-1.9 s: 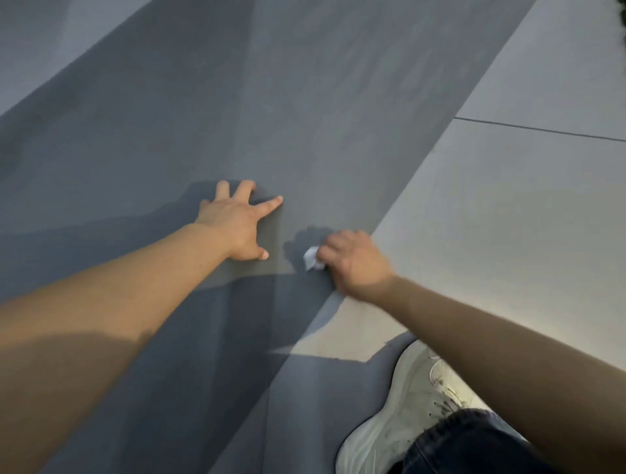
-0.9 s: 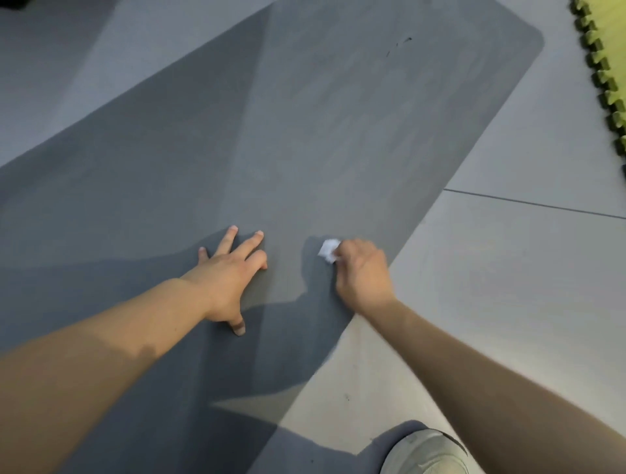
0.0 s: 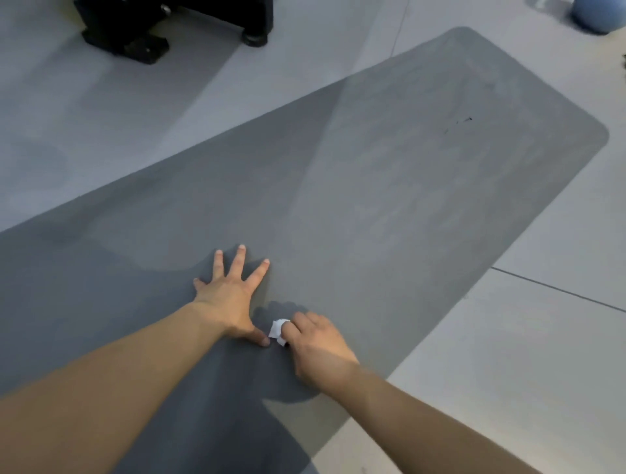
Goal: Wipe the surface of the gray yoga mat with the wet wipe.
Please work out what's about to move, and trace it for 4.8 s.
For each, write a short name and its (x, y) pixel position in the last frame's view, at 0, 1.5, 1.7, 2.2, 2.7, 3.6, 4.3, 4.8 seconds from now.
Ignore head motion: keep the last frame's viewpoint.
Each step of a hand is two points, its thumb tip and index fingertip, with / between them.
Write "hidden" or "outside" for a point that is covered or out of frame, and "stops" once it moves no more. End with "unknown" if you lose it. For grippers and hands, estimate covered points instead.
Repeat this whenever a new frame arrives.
white wet wipe: (279, 331) (343, 209) (284, 230) (259, 259) (209, 250) (167, 247) (276, 245) (255, 214)
left hand: (271, 346)/(268, 258) (270, 343)/(267, 256) (270, 344)/(266, 257) (263, 304)/(262, 271) (203, 264)/(208, 261) (158, 252)/(174, 248) (266, 247)/(270, 241) (254, 227)/(252, 220)
right hand: (299, 349)/(291, 343) (354, 218)/(355, 211) (293, 246)/(292, 240) (272, 262)/(268, 256) (214, 259)/(213, 250) (263, 219)/(259, 224) (321, 208)/(312, 198) (309, 204)/(298, 179)

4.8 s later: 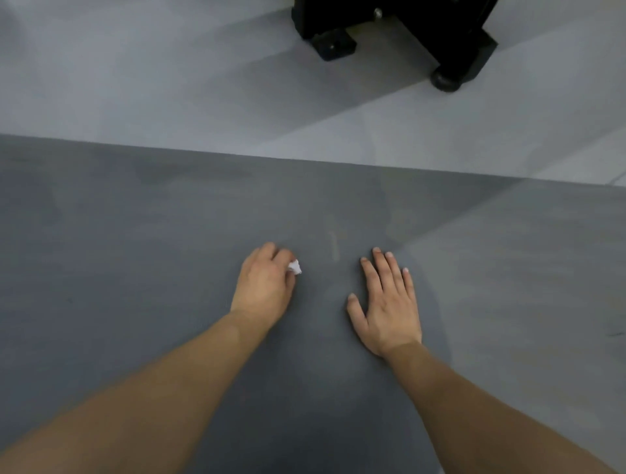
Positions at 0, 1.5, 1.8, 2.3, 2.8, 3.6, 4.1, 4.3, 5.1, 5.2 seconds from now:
white wet wipe: (294, 267) (350, 312) (285, 214) (281, 202) (336, 247) (315, 173) (353, 181) (370, 185) (441, 224) (408, 187)
left hand: (284, 278)/(287, 271) (347, 317)/(342, 317) (279, 215)/(276, 219) (272, 205)/(273, 202) (323, 252)/(326, 248) (307, 171)/(304, 170) (350, 178)/(347, 178) (367, 182)/(363, 184) (435, 221)/(431, 222) (399, 188)/(398, 187)

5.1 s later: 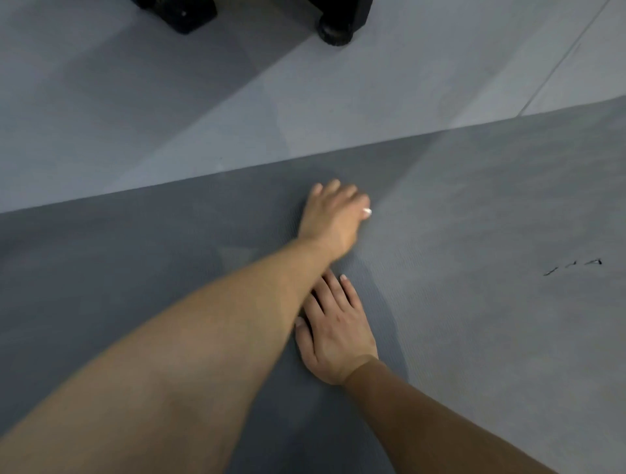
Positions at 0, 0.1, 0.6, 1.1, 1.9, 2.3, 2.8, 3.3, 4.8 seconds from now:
white wet wipe: (367, 212) (321, 178) (290, 200) (285, 260) (174, 304) (290, 426) (316, 468) (326, 429) (407, 473)
left hand: (359, 211)/(356, 211) (311, 181)/(311, 179) (285, 200)/(283, 198) (282, 260)/(280, 259) (170, 308)/(169, 308) (289, 430)/(283, 419) (324, 468)/(315, 468) (338, 426)/(330, 426) (355, 429)/(389, 355)
right hand: (300, 320)/(299, 286) (299, 317)/(297, 278) (300, 319)/(298, 280) (300, 321)/(298, 282) (301, 318)/(297, 280) (302, 319)/(299, 280) (300, 318)/(297, 277) (356, 377)/(341, 364) outside/(416, 468)

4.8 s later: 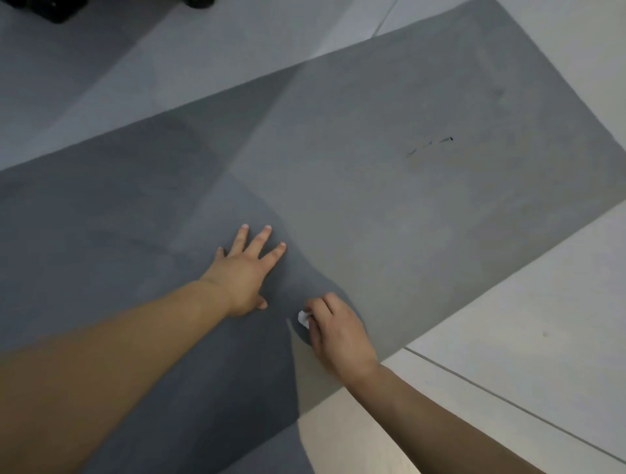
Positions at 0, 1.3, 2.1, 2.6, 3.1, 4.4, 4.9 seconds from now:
white wet wipe: (304, 319) (264, 396) (389, 321) (322, 359) hidden hidden (303, 210)
left hand: (264, 302)/(282, 241) (258, 351)/(289, 290) (286, 331)/(293, 274) (289, 316)/(296, 259) (278, 301)/(285, 242) (235, 240)/(241, 199) (236, 243)/(225, 178)
right hand: (314, 321)/(310, 313) (272, 415)/(270, 411) (395, 338)/(393, 328) (328, 370)/(328, 367) (290, 346)/(283, 338) (261, 291)/(256, 280) (311, 213)/(313, 215)

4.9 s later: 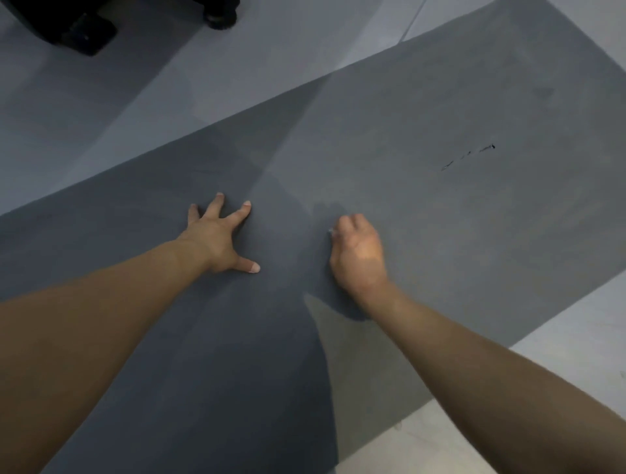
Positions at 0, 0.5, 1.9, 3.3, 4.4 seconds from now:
white wet wipe: (332, 233) (347, 191) (272, 240) (323, 170) hidden
left hand: (260, 270)/(249, 201) (242, 244)/(234, 190) (235, 232)/(228, 179) (214, 219)/(196, 150) (213, 218)/(195, 147)
right hand: (340, 236)/(342, 239) (357, 194)/(361, 196) (278, 243)/(274, 238) (334, 176)/(330, 173) (245, 179)/(237, 172)

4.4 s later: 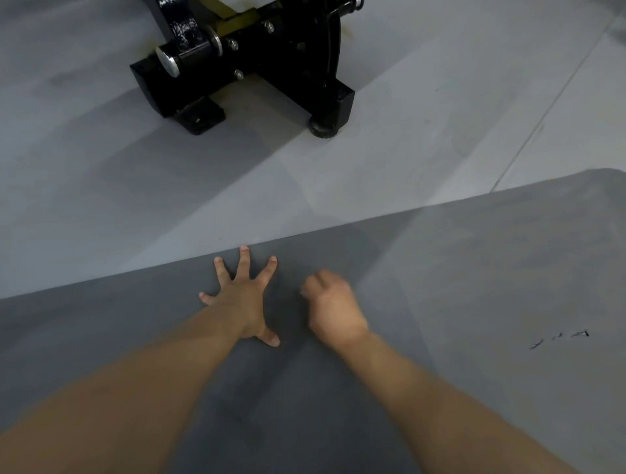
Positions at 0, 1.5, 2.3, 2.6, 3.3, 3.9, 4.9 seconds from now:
white wet wipe: hidden (383, 223) (393, 225) (397, 258) (416, 429) outside outside
left hand: (279, 348)/(276, 258) (277, 348)/(274, 258) (280, 350)/(275, 258) (275, 346)/(276, 264) (393, 403)/(395, 389) outside outside
right hand: (318, 305)/(313, 298) (391, 227)/(391, 227) (402, 227)/(398, 227) (361, 313)/(355, 310) (420, 417)/(415, 408) outside outside

